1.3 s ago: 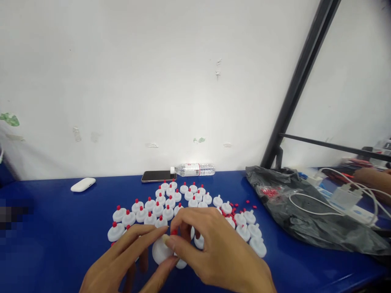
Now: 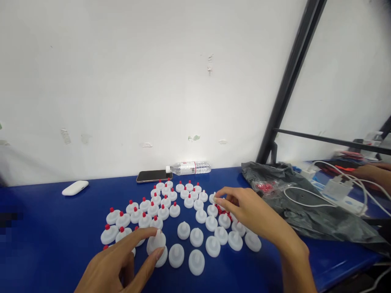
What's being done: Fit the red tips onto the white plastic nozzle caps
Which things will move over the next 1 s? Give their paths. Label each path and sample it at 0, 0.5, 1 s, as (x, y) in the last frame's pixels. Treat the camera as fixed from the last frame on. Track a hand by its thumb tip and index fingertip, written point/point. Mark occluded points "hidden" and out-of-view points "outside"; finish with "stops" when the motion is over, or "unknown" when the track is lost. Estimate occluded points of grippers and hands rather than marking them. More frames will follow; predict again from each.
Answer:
right hand: (215, 201)/(212, 203) (172, 221)/(167, 228) (177, 226)/(166, 229)

